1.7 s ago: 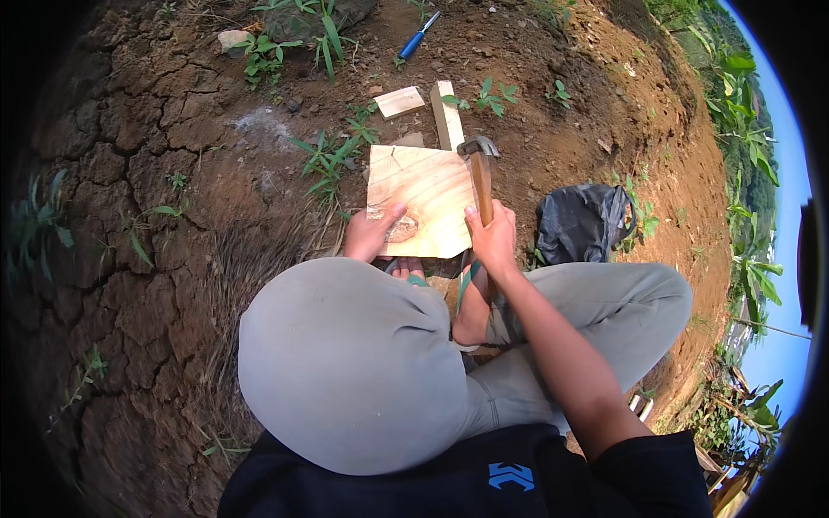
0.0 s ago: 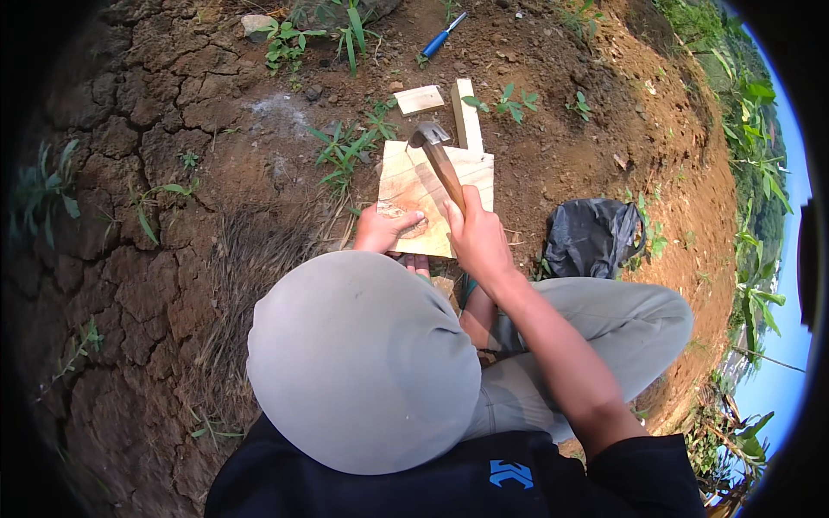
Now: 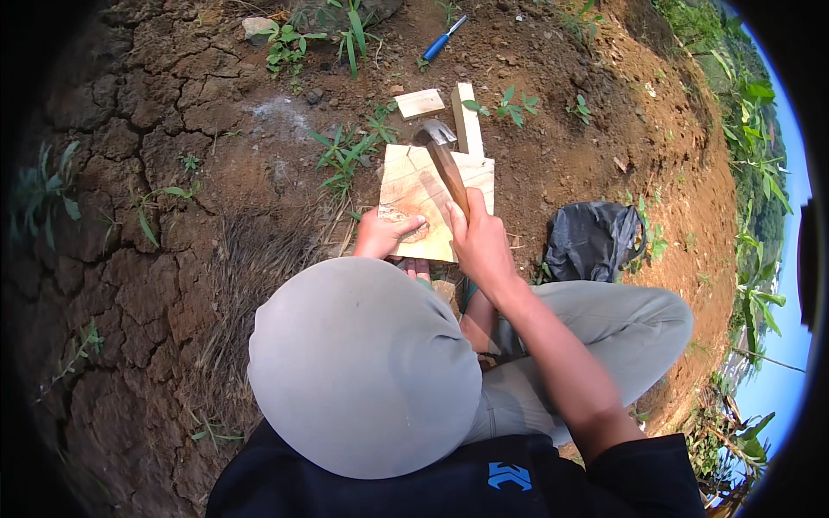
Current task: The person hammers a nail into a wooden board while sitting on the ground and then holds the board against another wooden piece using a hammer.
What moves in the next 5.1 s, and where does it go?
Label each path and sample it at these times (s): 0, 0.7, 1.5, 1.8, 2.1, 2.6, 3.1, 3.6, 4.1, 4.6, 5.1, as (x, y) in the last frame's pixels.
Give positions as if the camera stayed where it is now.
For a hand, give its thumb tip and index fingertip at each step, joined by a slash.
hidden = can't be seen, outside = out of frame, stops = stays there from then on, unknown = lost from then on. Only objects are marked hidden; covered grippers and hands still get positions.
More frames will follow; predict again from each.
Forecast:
claw hammer with wooden handle: (447, 168) (455, 168) (448, 170) (473, 164) (504, 163) (453, 174) (475, 159) (455, 171) (468, 168) (473, 170) (460, 172)
right hand: (454, 205)/(465, 196) (464, 204)/(475, 196) (456, 207)/(469, 201) (468, 200)/(478, 196) (483, 196)/(491, 187) (459, 208)/(470, 206) (467, 193)/(474, 194) (456, 201)/(467, 202) (464, 204)/(471, 200) (469, 204)/(482, 202) (464, 202)/(478, 202)

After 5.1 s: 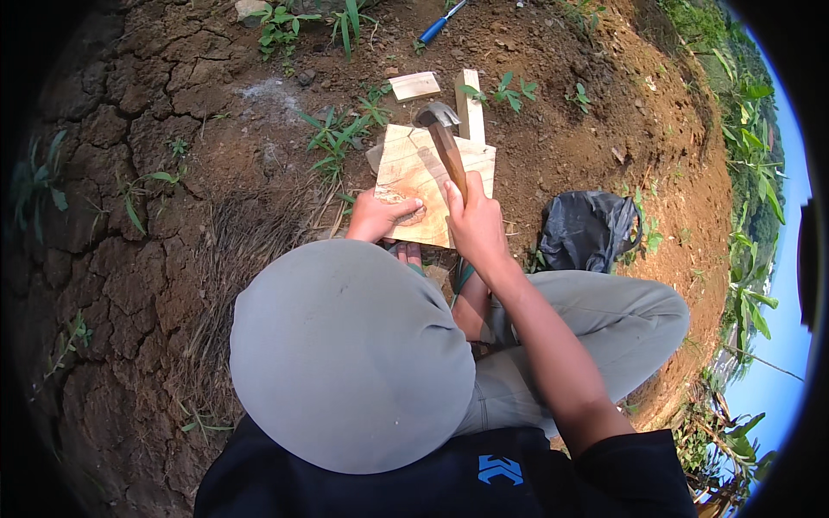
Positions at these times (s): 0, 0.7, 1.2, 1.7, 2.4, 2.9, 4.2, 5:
claw hammer with wooden handle: (448, 153) (450, 147) (471, 152) (447, 146) (477, 138) (468, 143) (455, 170) (468, 177)
right hand: (452, 183)/(467, 183) (449, 181)/(463, 180) (457, 182)/(469, 180) (450, 180)/(462, 180) (470, 170)/(481, 172) (466, 180)/(479, 171) (458, 200)/(451, 218) (465, 195)/(446, 211)

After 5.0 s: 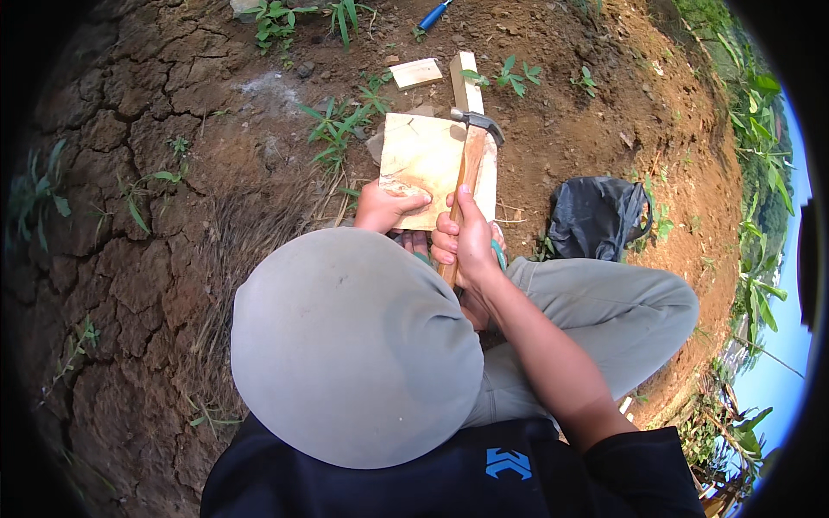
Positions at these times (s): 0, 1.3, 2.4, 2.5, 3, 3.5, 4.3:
claw hammer with wooden handle: (470, 166) (460, 163) (458, 133) (496, 125) (441, 144) (449, 136) (446, 131)
right hand: (468, 185)/(449, 201) (454, 183)/(439, 201) (460, 180)/(470, 183) (476, 174)/(484, 173) (450, 187)/(463, 189) (453, 184)/(468, 187) (450, 179)/(463, 182)

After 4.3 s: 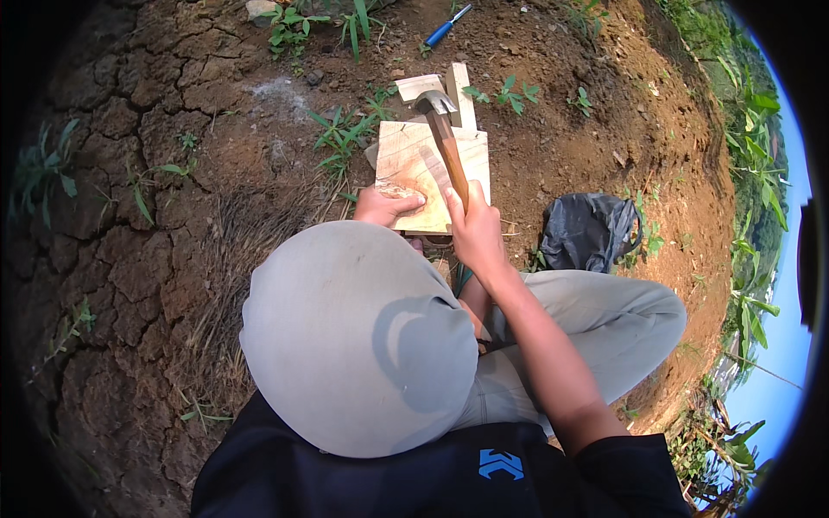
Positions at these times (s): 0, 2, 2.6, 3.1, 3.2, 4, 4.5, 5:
claw hammer with wooden handle: (447, 146) (424, 154) (445, 144) (455, 141) (484, 139) (541, 144) (574, 139) (643, 162)
wide wooden board with knot: (431, 177) (426, 176) (432, 173) (422, 170) (430, 171) (493, 171) (505, 185) (522, 195)
thick wooden block with slot: (461, 97) (461, 97) (461, 97) (461, 97) (459, 83) (430, 120) (437, 121) (414, 100)
left hand: (424, 196)/(418, 190) (421, 195)/(411, 191) (423, 195)/(415, 190) (416, 193)/(405, 190) (420, 197)/(405, 183) (511, 248)/(497, 173) (497, 218)/(499, 173) (423, 141)/(409, 122)
right hand: (448, 192)/(461, 196) (435, 184)/(447, 185) (446, 182)/(452, 183) (454, 186)/(459, 190) (483, 187)/(481, 199) (491, 181)/(515, 180) (521, 190)/(546, 188) (571, 210)/(600, 201)

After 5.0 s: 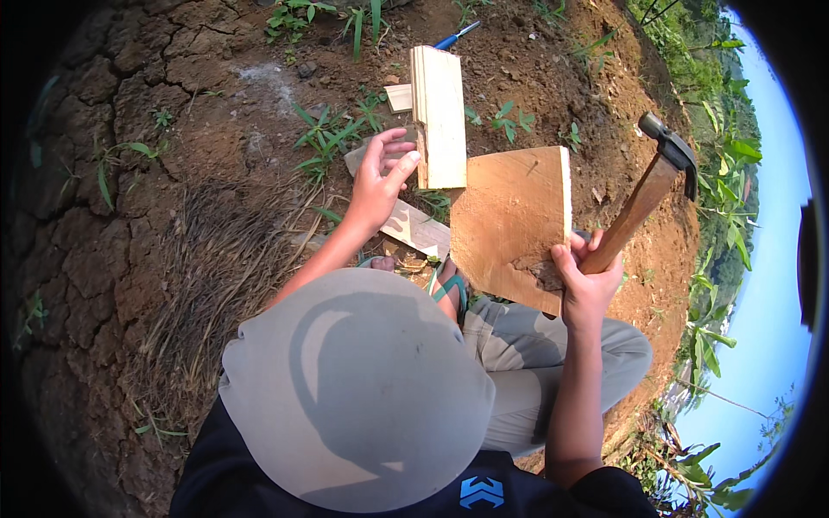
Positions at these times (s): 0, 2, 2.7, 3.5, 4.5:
claw hammer with wooden handle: (637, 211) (612, 209) (585, 190) (573, 183) (505, 187)
wide wooden board with knot: (512, 227) (513, 234) (498, 233) (486, 228) (407, 221)
thick wooden block with slot: (439, 118) (440, 139) (511, 172) (504, 167) (361, 124)
left hand: (416, 155)/(402, 132) (421, 117)/(394, 98) (458, 176)/(456, 124) (458, 166)/(449, 129) (348, 110)/(327, 78)
right hand: (559, 248)/(588, 242) (545, 261)/(573, 249) (528, 235)/(549, 233) (519, 236)/(540, 225) (464, 223)/(479, 212)

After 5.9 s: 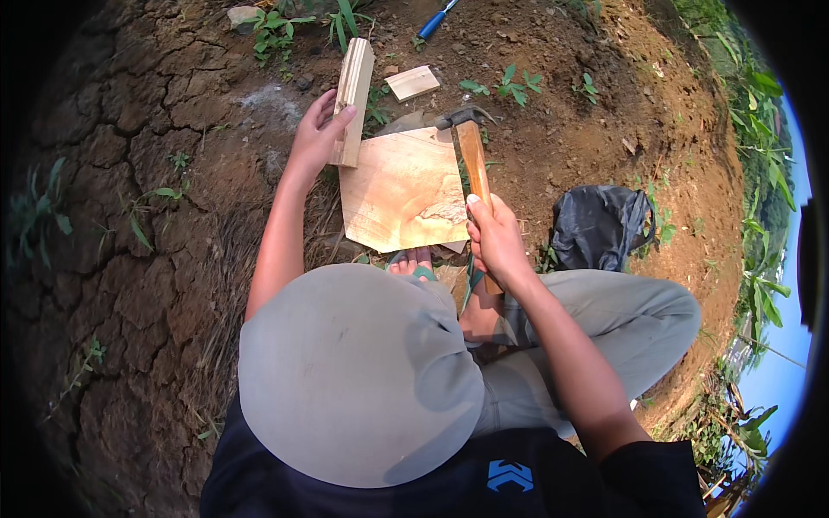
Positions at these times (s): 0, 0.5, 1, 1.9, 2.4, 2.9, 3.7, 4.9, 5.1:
claw hammer with wooden handle: (475, 168) (477, 179) (501, 177) (502, 173) (458, 177) (484, 172) (468, 179) (490, 170) (512, 170)
left hand: (353, 109)/(332, 92) (371, 199)/(347, 196) (391, 197)/(370, 183) (390, 196)/(367, 180) (390, 196)/(368, 180) (390, 196)/(371, 180) (388, 196)/(368, 181) stops
right hand: (474, 196)/(472, 211) (476, 200)/(468, 217) (500, 190)/(481, 207) (504, 189)/(486, 206) (464, 201)/(458, 222) (485, 189)/(473, 207) (470, 196)/(463, 217) (483, 190)/(475, 207) (497, 190)/(486, 205)

